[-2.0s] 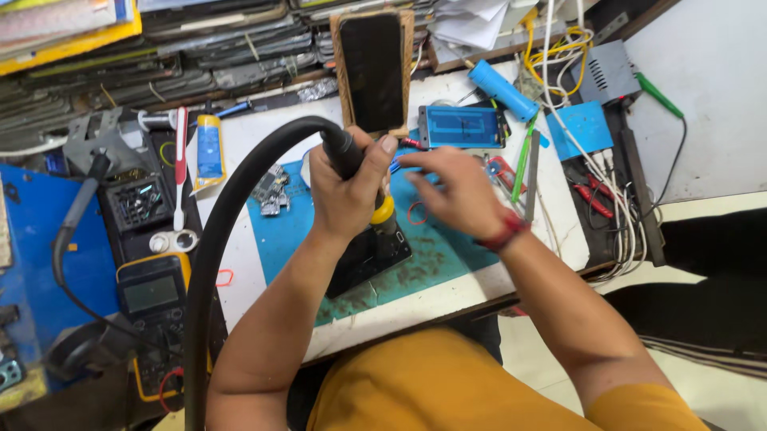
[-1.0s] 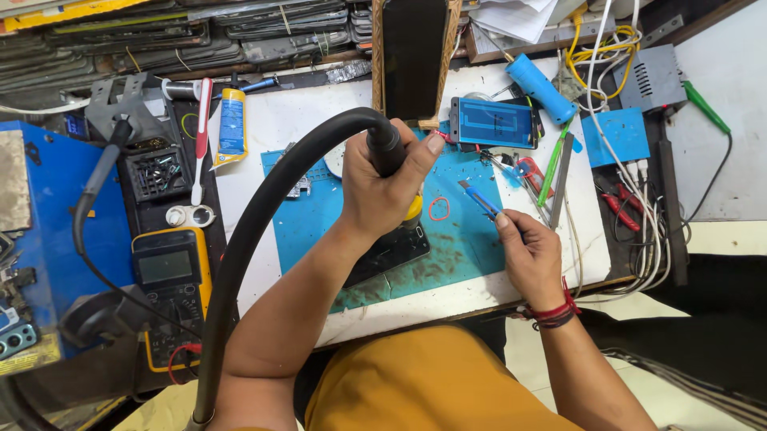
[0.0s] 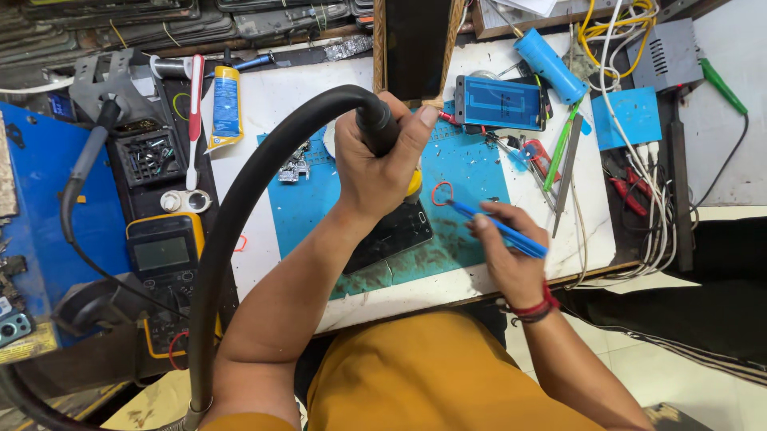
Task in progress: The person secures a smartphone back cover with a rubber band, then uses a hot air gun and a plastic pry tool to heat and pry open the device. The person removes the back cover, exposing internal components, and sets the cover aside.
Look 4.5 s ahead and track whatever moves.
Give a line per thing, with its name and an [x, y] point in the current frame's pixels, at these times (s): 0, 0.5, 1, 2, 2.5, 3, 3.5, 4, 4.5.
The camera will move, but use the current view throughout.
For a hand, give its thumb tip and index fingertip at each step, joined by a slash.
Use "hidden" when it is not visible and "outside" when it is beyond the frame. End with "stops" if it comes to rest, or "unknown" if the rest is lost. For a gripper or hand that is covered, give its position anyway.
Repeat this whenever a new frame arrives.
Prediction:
hot air gun with yellow collar and black hose: [391, 147] [394, 148] [395, 148] [395, 151] [397, 151] [399, 159] [389, 154] [392, 158] [403, 164]
blue utility knife: [496, 229] [468, 230] [463, 234] [475, 206] [481, 209] stops
left hand: [429, 116]/[409, 146] [436, 119]/[414, 147] [439, 117]/[417, 147] [438, 120]/[414, 149] [443, 127]/[417, 156] [445, 132]/[424, 157] [431, 120]/[408, 147] [433, 125]/[412, 151] [448, 138]/[425, 165]
right hand: [480, 219]/[482, 205] [450, 222]/[453, 210] [446, 224]/[449, 215] [456, 196]/[453, 202] [466, 199]/[461, 200] stops

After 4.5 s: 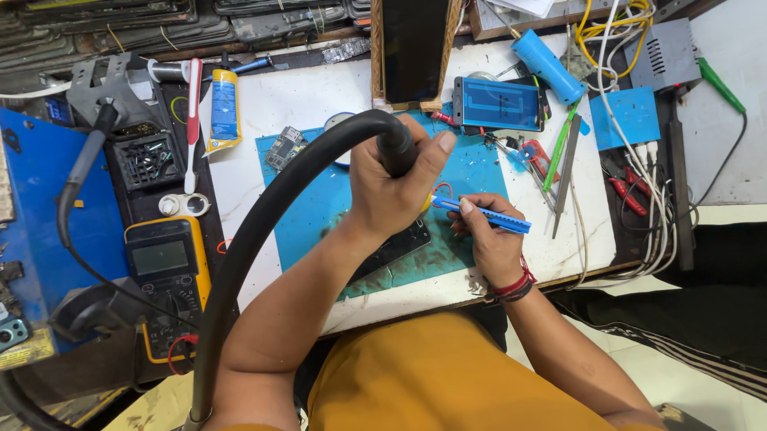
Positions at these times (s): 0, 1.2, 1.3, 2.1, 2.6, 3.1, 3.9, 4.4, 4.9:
hot air gun with yellow collar and black hose: [403, 166] [429, 185] [428, 184] [418, 178] [422, 181] [403, 173] outside [85, 301] [75, 317]
blue utility knife: [482, 214] [486, 217] [485, 217] [485, 217] [485, 217] [479, 213] [483, 199] [483, 205] [465, 209]
left hand: [448, 140]/[425, 167] [474, 166]/[449, 188] [474, 166]/[449, 188] [462, 156]/[437, 181] [467, 161]/[441, 186] [436, 141]/[418, 165] outside/[14, 370] [118, 382]/[167, 333] [397, 265]/[360, 206]
right hand: [466, 204]/[462, 201] [464, 204]/[460, 204] [465, 205]/[461, 204] [465, 204]/[462, 203] [465, 205]/[462, 204] [465, 203]/[460, 200] [472, 189]/[467, 188] [471, 194]/[466, 188] [443, 204]/[442, 191]

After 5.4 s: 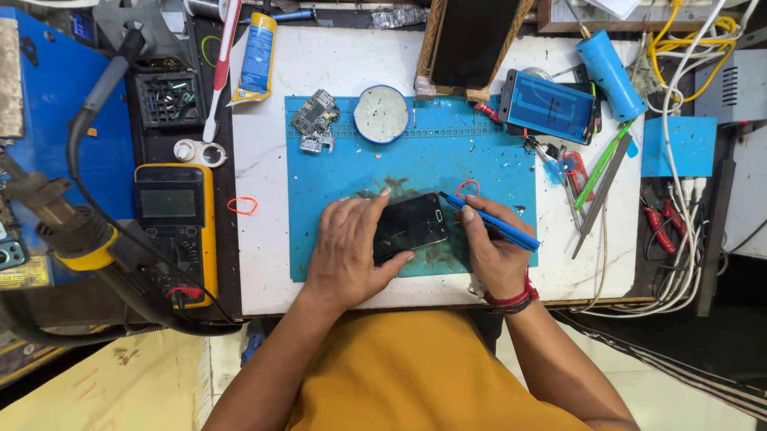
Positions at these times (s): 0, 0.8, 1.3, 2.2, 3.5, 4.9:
blue utility knife: [491, 223] [501, 199] [502, 190] [498, 195] [460, 225] [474, 223]
black smartphone with cracked screen: [400, 227] [403, 227] [407, 227] [414, 222] [426, 211] [434, 226]
left hand: [408, 255]/[383, 191] [407, 255]/[389, 198] [406, 253]/[391, 218] [409, 246]/[407, 196] [418, 236]/[418, 191] [415, 232]/[427, 199]
right hand: [468, 212]/[469, 199] [479, 194]/[472, 191] [489, 185]/[477, 184] [486, 191]/[476, 190] [460, 213]/[465, 198] [460, 230]/[478, 224]

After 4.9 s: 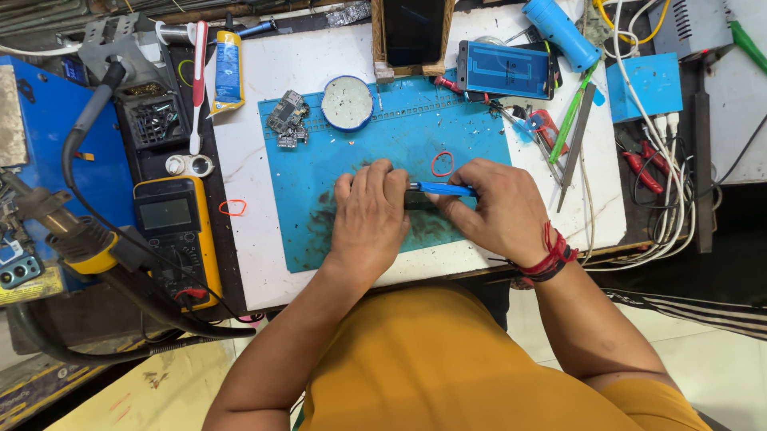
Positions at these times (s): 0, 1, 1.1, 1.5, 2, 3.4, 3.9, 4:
blue utility knife: [449, 189] [462, 186] [464, 186] [464, 178] [457, 181] [444, 238] [438, 237] [437, 235]
black smartphone with cracked screen: [411, 198] [426, 202] [428, 202] [427, 197] [417, 202] [409, 203] stops
left hand: [400, 211]/[402, 175] [401, 202]/[406, 174] [401, 201]/[406, 174] [403, 197]/[405, 170] [397, 207]/[402, 179] [400, 218]/[395, 190] stops
right hand: [437, 198]/[454, 190] [457, 196]/[449, 178] [461, 196]/[451, 179] [456, 188]/[448, 171] [453, 191]/[441, 174] [446, 216]/[444, 194] [443, 214]/[443, 196] [440, 213]/[443, 197]

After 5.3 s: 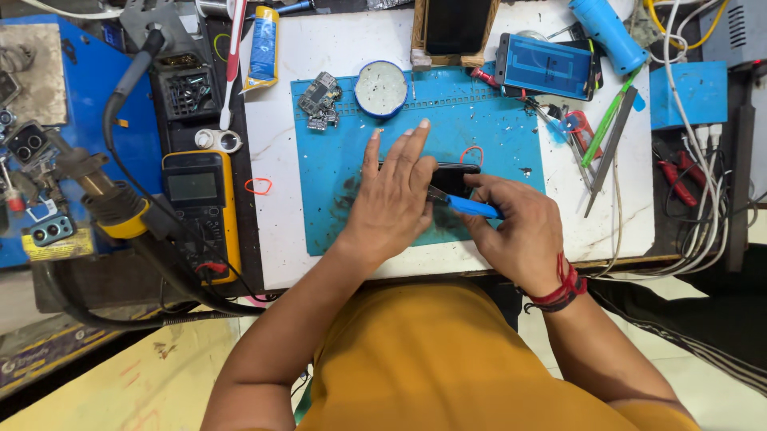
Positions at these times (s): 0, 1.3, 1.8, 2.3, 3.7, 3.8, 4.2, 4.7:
blue utility knife: [473, 207] [520, 93] [641, 29] [432, 179] outside outside outside outside
black smartphone with cracked screen: [439, 180] [418, 182] stops
phone screen panel with blue film: [545, 67] [533, 52] outside [370, 152] [271, 225] [280, 219] [349, 160] [390, 74]
wooden stand holding a black phone: [455, 26] [455, 26] [455, 26] [455, 26] outside outside outside outside
left hand: [424, 200]/[427, 162] [404, 211]/[387, 174] [483, 188]/[451, 119] [392, 168]/[390, 128] [274, 232]/[281, 191] [285, 226]/[291, 187] [351, 161]/[347, 140] [412, 59]/[394, 65]
right hand: [464, 209]/[477, 205] [513, 78]/[533, 52] outside/[651, 10] [418, 172]/[417, 149] outside outside outside outside

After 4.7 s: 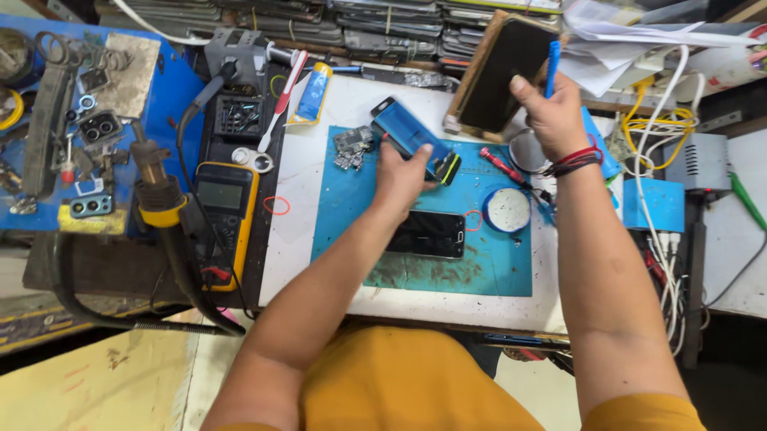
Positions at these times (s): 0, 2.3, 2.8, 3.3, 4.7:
blue utility knife: [551, 69] hidden hidden [635, 232] [591, 125]
wooden stand holding a black phone: [505, 75] [496, 91] stops
left hand: [436, 133]/[419, 134] [313, 346]/[312, 334] [343, 334]/[343, 321] [336, 238]/[301, 210] [253, 248]/[228, 221]

